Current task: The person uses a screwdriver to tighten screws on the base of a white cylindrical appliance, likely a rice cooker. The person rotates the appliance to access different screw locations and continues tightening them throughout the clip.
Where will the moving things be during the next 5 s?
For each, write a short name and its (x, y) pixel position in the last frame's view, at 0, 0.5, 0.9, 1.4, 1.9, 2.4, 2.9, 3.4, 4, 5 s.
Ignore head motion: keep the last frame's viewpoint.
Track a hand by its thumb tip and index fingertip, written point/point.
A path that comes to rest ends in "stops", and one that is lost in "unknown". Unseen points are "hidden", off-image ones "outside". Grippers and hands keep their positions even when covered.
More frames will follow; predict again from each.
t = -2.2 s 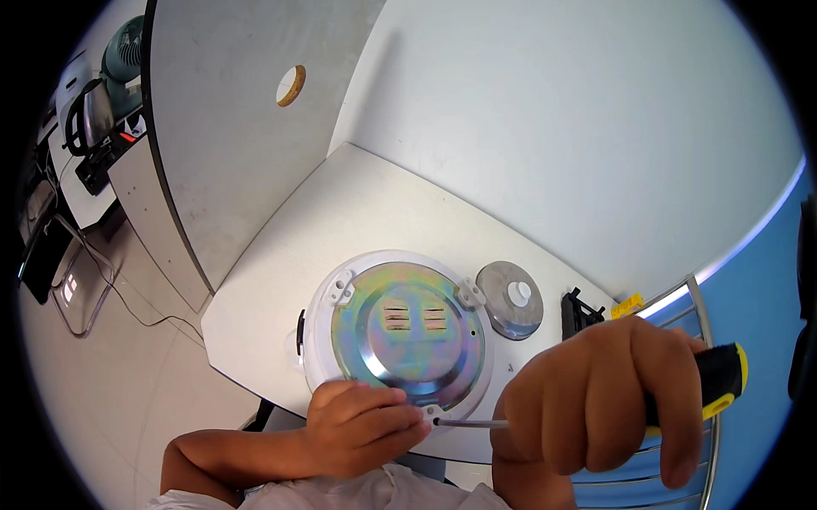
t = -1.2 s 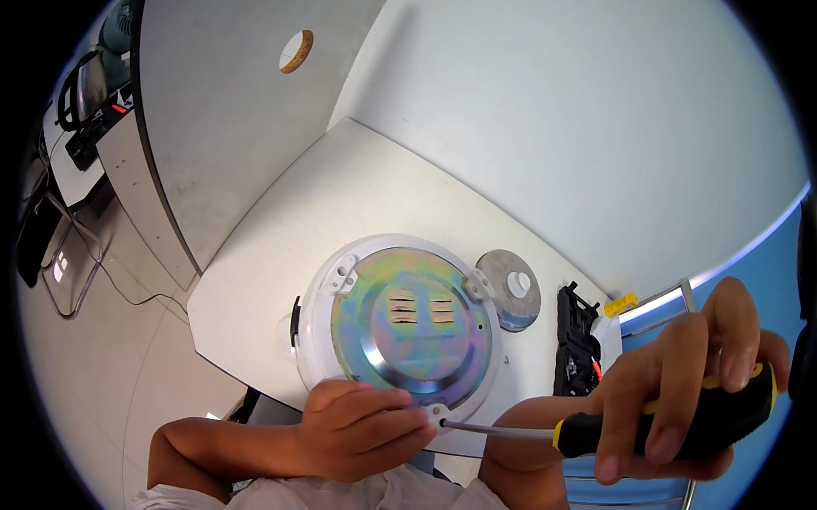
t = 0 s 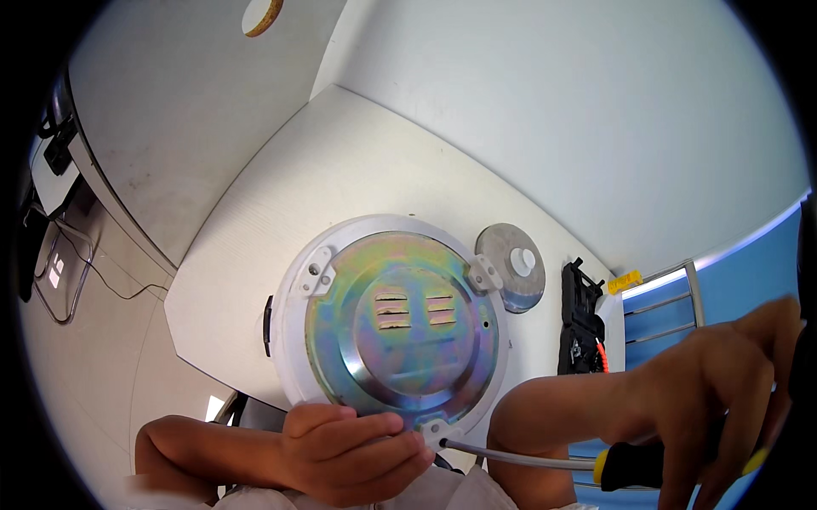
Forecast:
black and yellow screwdriver: (632, 464) (626, 483) (625, 479) (617, 477) hidden hidden (771, 401) (754, 417) hidden (696, 468)
white cooker with iridescent metal base: (393, 325) (393, 325) (395, 325) (394, 326) (393, 299) (393, 299) (393, 299) (383, 308) (372, 317) (391, 329)

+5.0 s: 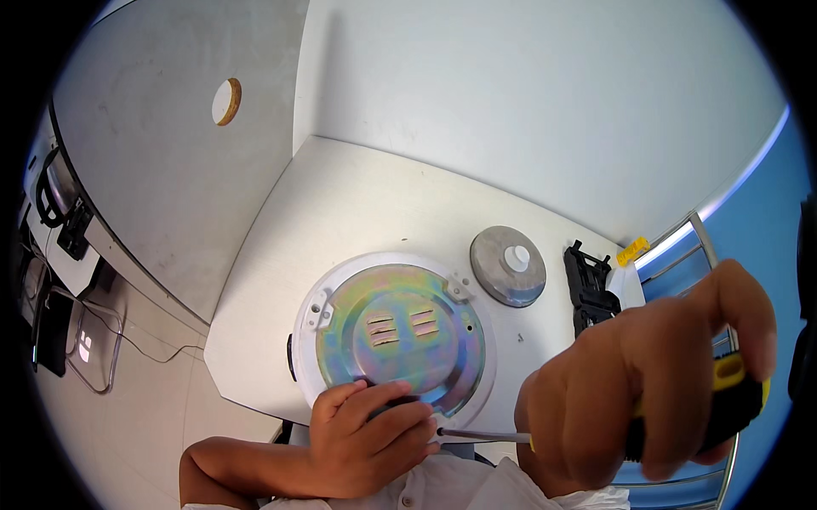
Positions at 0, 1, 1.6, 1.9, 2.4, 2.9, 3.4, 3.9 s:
black and yellow screwdriver: (632, 427) (601, 438) (570, 465) (583, 461) (578, 452) (587, 454) (589, 456) (595, 460)
right hand: (743, 408)/(761, 327) (744, 437)/(756, 441) unknown

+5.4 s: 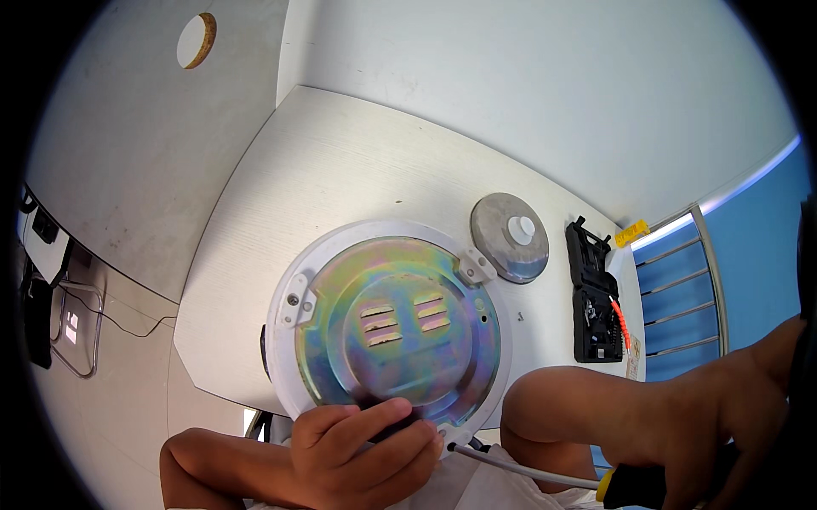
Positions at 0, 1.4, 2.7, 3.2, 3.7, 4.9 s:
black and yellow screwdriver: (625, 486) (621, 484) (615, 496) (619, 489) (664, 485) (674, 477)

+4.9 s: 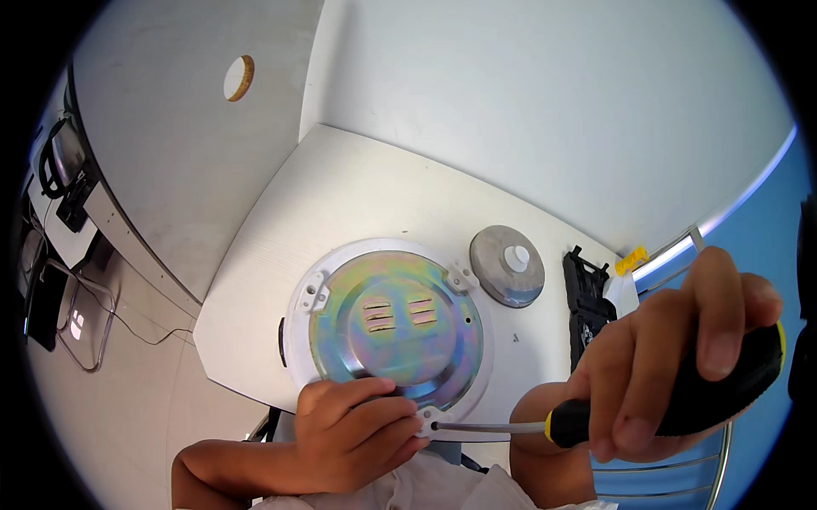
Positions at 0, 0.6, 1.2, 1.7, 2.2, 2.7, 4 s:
black and yellow screwdriver: (619, 408) (632, 385) (617, 359) (643, 367) (642, 369) (645, 370) (621, 349)
left hand: (411, 437)/(411, 422) (508, 438)/(510, 375) (613, 392)/(594, 335) (680, 432)/(652, 336) (646, 386)/(623, 318) (611, 411)/(609, 352) (544, 422)/(542, 356)
right hand: (759, 342)/(756, 275) (747, 399)/(737, 223) (679, 328)/(691, 282) (668, 355)/(693, 319) (684, 364)/(706, 304) (751, 402)/(728, 234) (623, 410)/(672, 215)

